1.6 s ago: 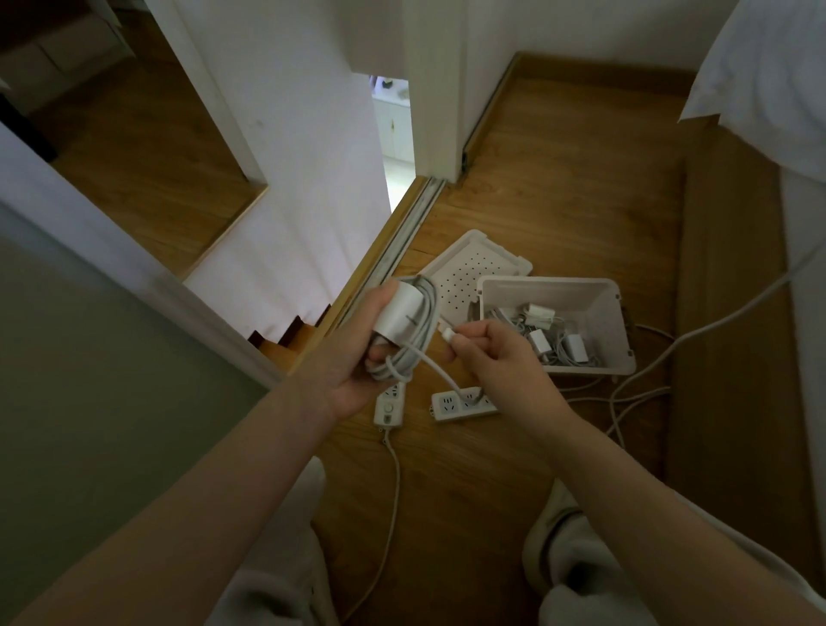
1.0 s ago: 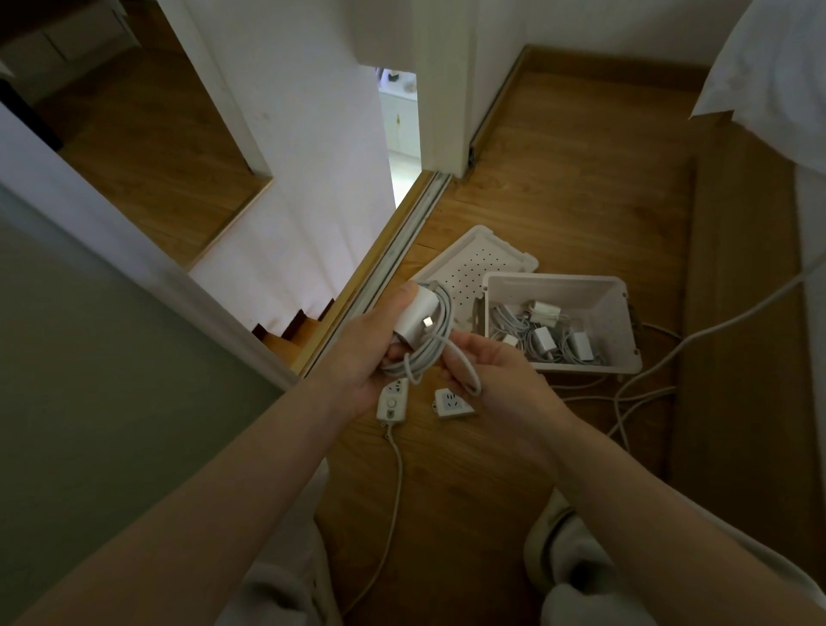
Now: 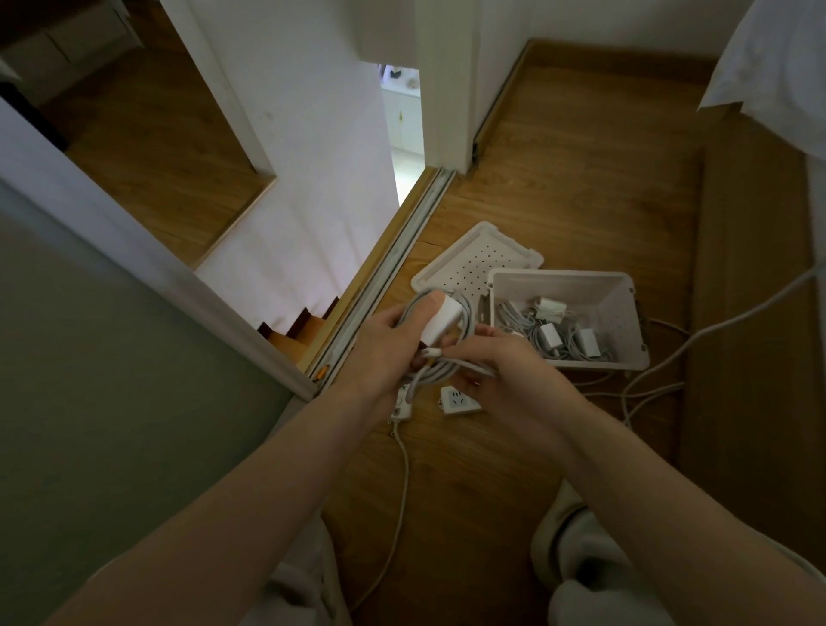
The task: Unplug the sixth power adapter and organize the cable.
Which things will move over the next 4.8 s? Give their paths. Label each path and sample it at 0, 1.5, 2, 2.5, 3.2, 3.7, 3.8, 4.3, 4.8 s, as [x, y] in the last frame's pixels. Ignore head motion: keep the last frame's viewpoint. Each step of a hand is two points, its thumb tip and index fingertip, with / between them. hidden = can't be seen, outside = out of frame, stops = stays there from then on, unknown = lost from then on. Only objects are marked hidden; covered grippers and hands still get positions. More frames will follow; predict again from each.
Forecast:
white power adapter with coiled cable: [438, 329] [428, 312] [436, 308] [445, 326] [451, 325] [446, 319] [445, 319] [444, 327] [477, 301]
left hand: [442, 292]/[454, 307] [424, 282]/[427, 295] [432, 271]/[454, 301] [437, 290]/[448, 304] [444, 287]/[460, 310] [441, 287]/[450, 305] [440, 290]/[450, 308] [448, 293]/[450, 308] [471, 299]/[469, 279]
right hand: [437, 347]/[433, 331] [503, 314]/[486, 298] [463, 323]/[446, 324] [465, 338]/[460, 330] [457, 334]/[462, 316] [431, 331]/[434, 309] [430, 331]/[428, 324] [449, 334]/[453, 312] [518, 271]/[513, 272]

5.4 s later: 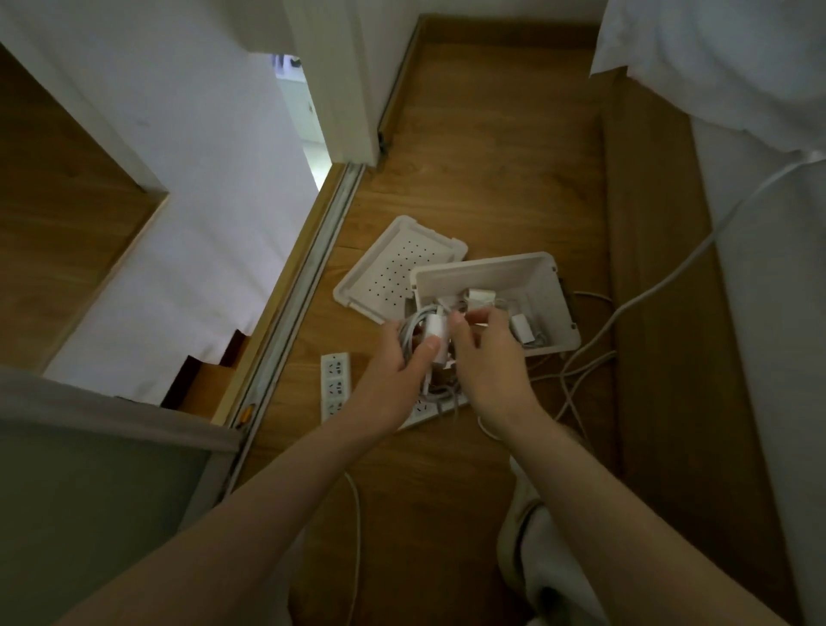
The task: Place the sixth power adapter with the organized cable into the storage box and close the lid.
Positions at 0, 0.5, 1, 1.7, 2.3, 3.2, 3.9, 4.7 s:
white power adapter with coiled cable: [434, 339] [453, 327] [463, 299] [465, 305] [465, 305] hidden hidden hidden
white perforated box lid: [395, 267] [395, 267] [395, 267] [398, 269] [357, 279] [435, 271] [431, 289] [434, 299]
white plastic storage box: [497, 307] [497, 307] [497, 307] [483, 307] [482, 304] [442, 315] stops
left hand: [433, 331]/[426, 316] [435, 320]/[441, 316] [411, 329]/[416, 308] [393, 332]/[406, 311] [375, 333]/[381, 321] [397, 326]/[413, 317] [377, 341]/[379, 338] [449, 326]/[450, 303]
right hand: [455, 306]/[463, 304] [464, 305]/[460, 318] [465, 281]/[473, 284] [414, 321]/[417, 287] [418, 311]/[416, 307] [493, 303]/[491, 299] [438, 338]/[437, 331] [502, 294]/[517, 289]

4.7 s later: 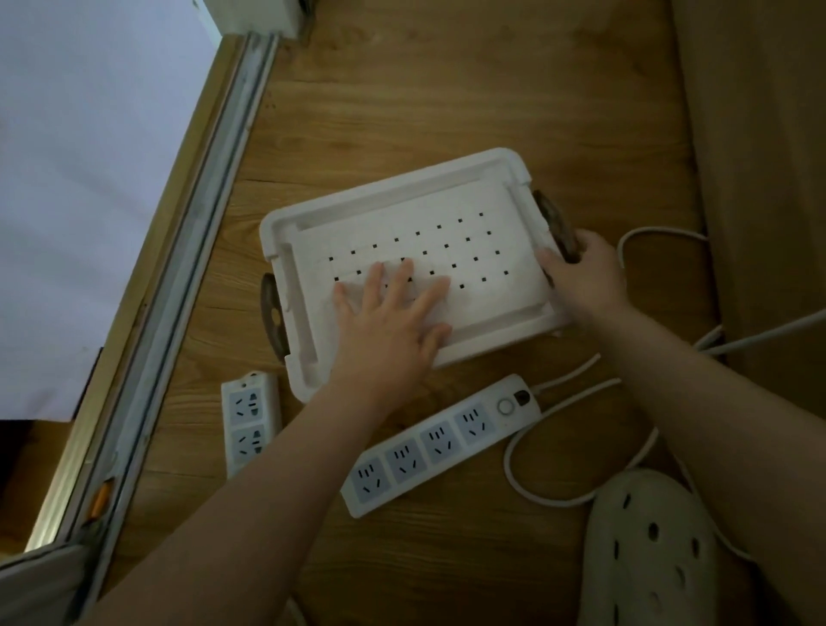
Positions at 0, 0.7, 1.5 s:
left hand: [446, 318]/[444, 271] [426, 305]/[442, 270] [307, 337]/[288, 315]
right hand: [541, 244]/[562, 231] [504, 300]/[476, 235] [386, 285]/[376, 239]

